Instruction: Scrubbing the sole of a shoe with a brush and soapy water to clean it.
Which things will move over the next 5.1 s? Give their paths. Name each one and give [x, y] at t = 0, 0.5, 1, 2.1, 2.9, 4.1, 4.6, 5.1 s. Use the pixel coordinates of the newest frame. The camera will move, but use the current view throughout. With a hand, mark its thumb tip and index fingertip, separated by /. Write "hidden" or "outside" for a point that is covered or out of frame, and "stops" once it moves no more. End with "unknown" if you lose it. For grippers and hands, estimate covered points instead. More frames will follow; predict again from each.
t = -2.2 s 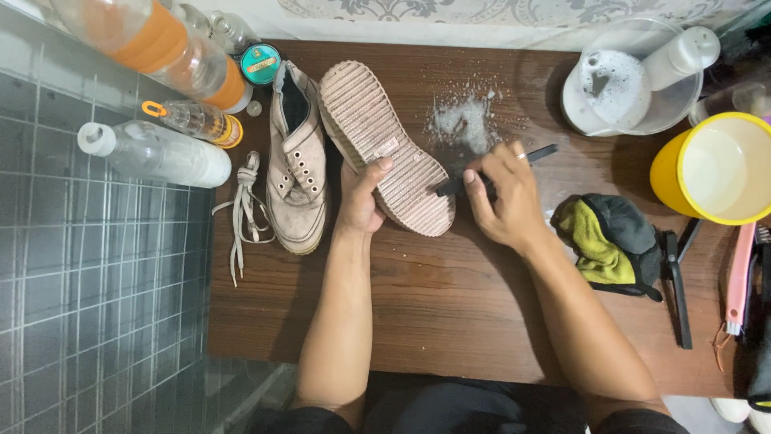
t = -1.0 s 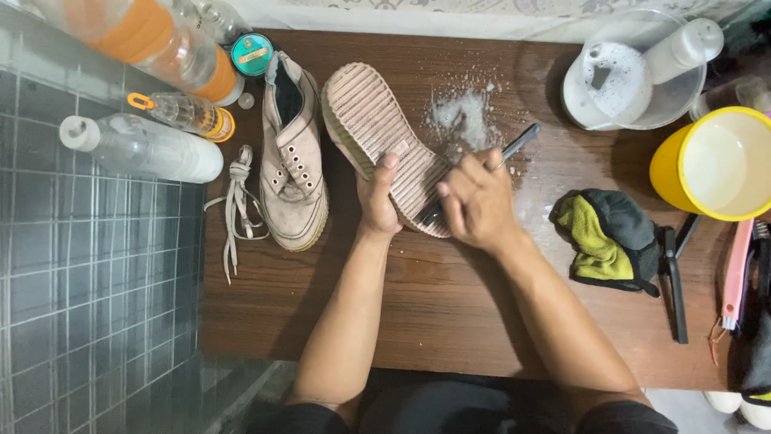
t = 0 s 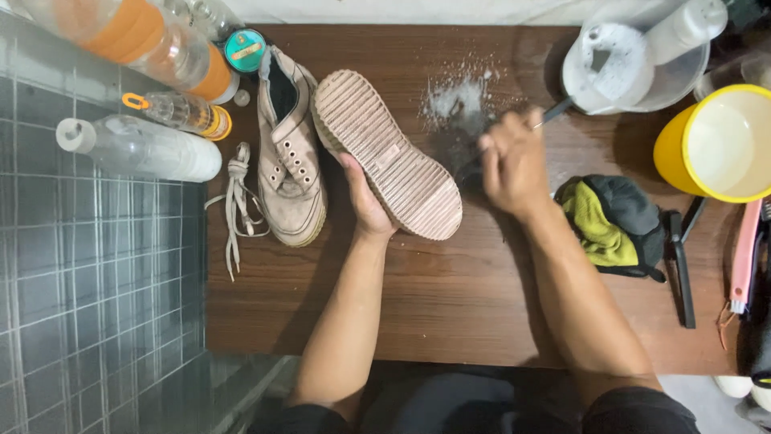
pale pink sneaker: [385, 153] [386, 154] [385, 152] [394, 149] [394, 147] [393, 156] [404, 162] [412, 165]
black scrubbing brush: [516, 136] [494, 147] [466, 174] [502, 147] [496, 150] [482, 169] [508, 173] [509, 180]
left hand: [344, 159]/[356, 118] [344, 161]/[357, 118] [353, 161]/[355, 119] [350, 160]/[358, 115] [353, 155]/[364, 110] [355, 163]/[367, 122] [370, 168]/[382, 129] [377, 164]/[394, 124]
right hand: [475, 154]/[479, 167] [462, 163]/[466, 176] [441, 184]/[448, 196] [468, 159]/[470, 173] [457, 158]/[470, 180] [445, 175]/[460, 204] [472, 165]/[484, 195] [471, 173]/[482, 202]

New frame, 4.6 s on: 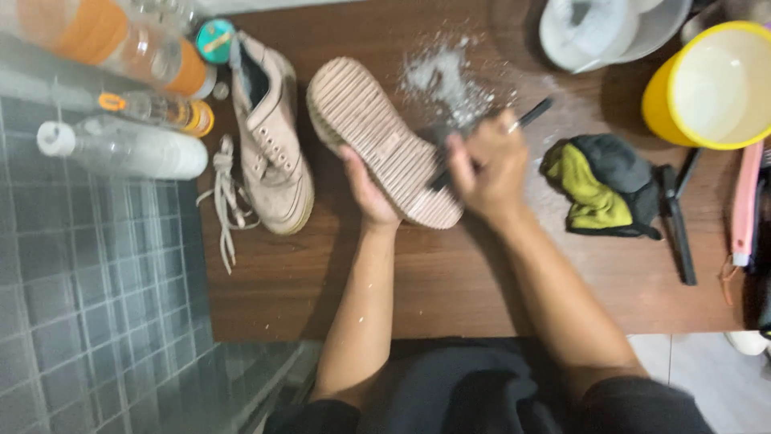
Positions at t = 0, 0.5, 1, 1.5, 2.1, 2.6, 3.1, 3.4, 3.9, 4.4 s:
black scrubbing brush: [490, 143] [492, 150] [488, 154] [496, 146] [472, 170] [547, 126] [479, 166] [513, 140] [487, 151] [495, 146]
left hand: [350, 151]/[358, 111] [356, 148]/[369, 105] [355, 144]/[364, 105] [356, 148]/[368, 105] [355, 147]/[372, 108] [348, 145]/[361, 104] [348, 150]/[362, 106] [349, 147]/[360, 108] [353, 146]/[382, 113] [351, 142]/[381, 109]
right hand: [452, 139]/[469, 169] [453, 147]/[468, 176] [452, 148]/[468, 175] [455, 144]/[471, 176] [445, 159]/[462, 187] [498, 119]/[510, 153] [451, 156]/[465, 187] [474, 132]/[485, 165] [451, 149]/[467, 180] [459, 140]/[474, 171]

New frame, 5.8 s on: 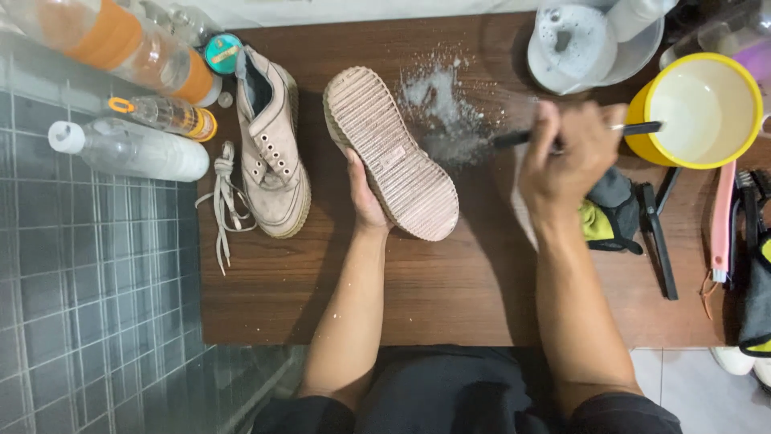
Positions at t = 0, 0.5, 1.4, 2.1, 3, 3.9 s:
black scrubbing brush: [576, 134] [607, 43] [487, 150] [464, 162] [483, 154] [493, 154]
left hand: [352, 151]/[380, 122] [364, 152]/[398, 123] [354, 144]/[368, 116] [355, 161]/[361, 128] [351, 168]/[363, 131] [347, 169]/[363, 132]
right hand: [548, 108]/[547, 145] [616, 51]/[610, 38] [457, 149]/[468, 164] [437, 155]/[458, 181] [446, 146]/[462, 174] [450, 156]/[463, 182]

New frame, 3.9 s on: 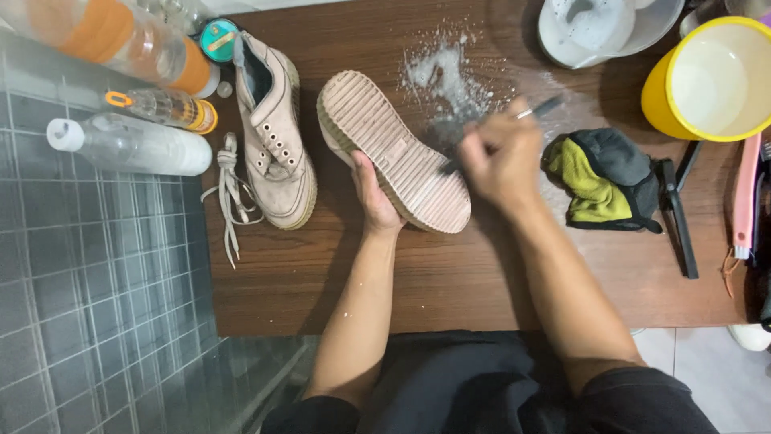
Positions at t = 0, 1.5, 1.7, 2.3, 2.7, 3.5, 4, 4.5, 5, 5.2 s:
black scrubbing brush: [501, 135] [463, 164] [493, 138] [468, 146] [467, 138] [462, 170] [512, 128] [468, 146] [498, 129] [495, 132]
right hand: [457, 139]/[471, 165] [434, 155]/[451, 181] [452, 141]/[471, 168] [440, 145]/[461, 169] [434, 145]/[455, 171] [441, 158]/[454, 185] [480, 119]/[491, 148] [439, 150]/[451, 175] [458, 136]/[470, 161] [459, 134]/[472, 158]

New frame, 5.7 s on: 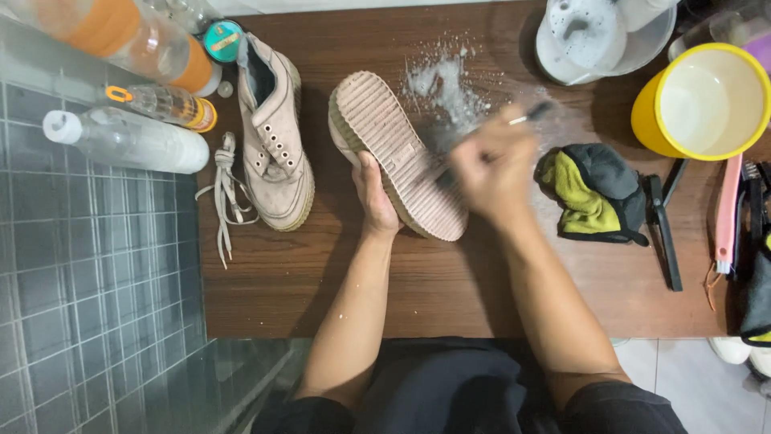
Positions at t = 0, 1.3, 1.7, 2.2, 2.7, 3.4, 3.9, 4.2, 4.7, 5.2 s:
black scrubbing brush: [494, 143] [500, 134] [468, 160] [690, 44] [617, 23] [666, 29] [462, 129] [465, 126] [464, 135] [457, 147]
left hand: [359, 147]/[375, 114] [355, 148]/[372, 114] [359, 149]/[375, 117] [339, 148]/[403, 99] [352, 137]/[406, 111] [355, 137]/[380, 111] [351, 151]/[362, 113] [352, 159]/[358, 117] [367, 156]/[373, 118] [378, 150]/[391, 114]
right hand: [467, 133]/[477, 164] [463, 134]/[470, 161] [451, 145]/[460, 172] [661, 27]/[660, 46] [634, 36]/[603, 21] [623, 26]/[618, 24] [428, 135]/[445, 160] [426, 134]/[446, 159] [427, 140]/[447, 169] [425, 141]/[443, 170]

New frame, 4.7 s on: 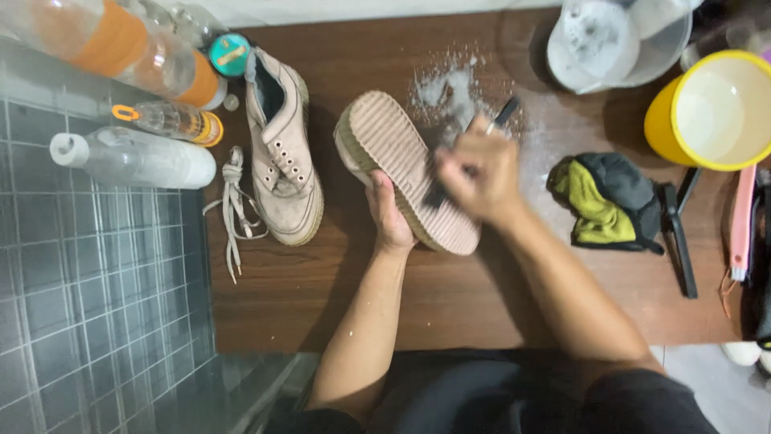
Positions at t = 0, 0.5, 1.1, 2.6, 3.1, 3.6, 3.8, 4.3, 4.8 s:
pale pink sneaker: [405, 172] [414, 177] [415, 175] [414, 171] [431, 178] [439, 186] [441, 186] [445, 184] [425, 176]
black scrubbing brush: [475, 152] [469, 164] [472, 161] [484, 139] [509, 172] [490, 124] [458, 160] [445, 197] [621, 195]
left hand: [378, 174]/[383, 136] [389, 170]/[401, 132] [383, 169]/[395, 140] [378, 161]/[392, 144] [411, 149]/[438, 141] [424, 153]/[456, 167] [427, 156]/[456, 175] [426, 154]/[450, 172] [392, 155]/[435, 135]
right hand: [438, 157]/[458, 186] [436, 158]/[454, 187] [444, 149]/[463, 177] [444, 149]/[462, 176] [472, 171]/[480, 196] [435, 161]/[464, 181] [406, 191]/[444, 205] [400, 213]/[442, 221] [587, 194]/[610, 189]

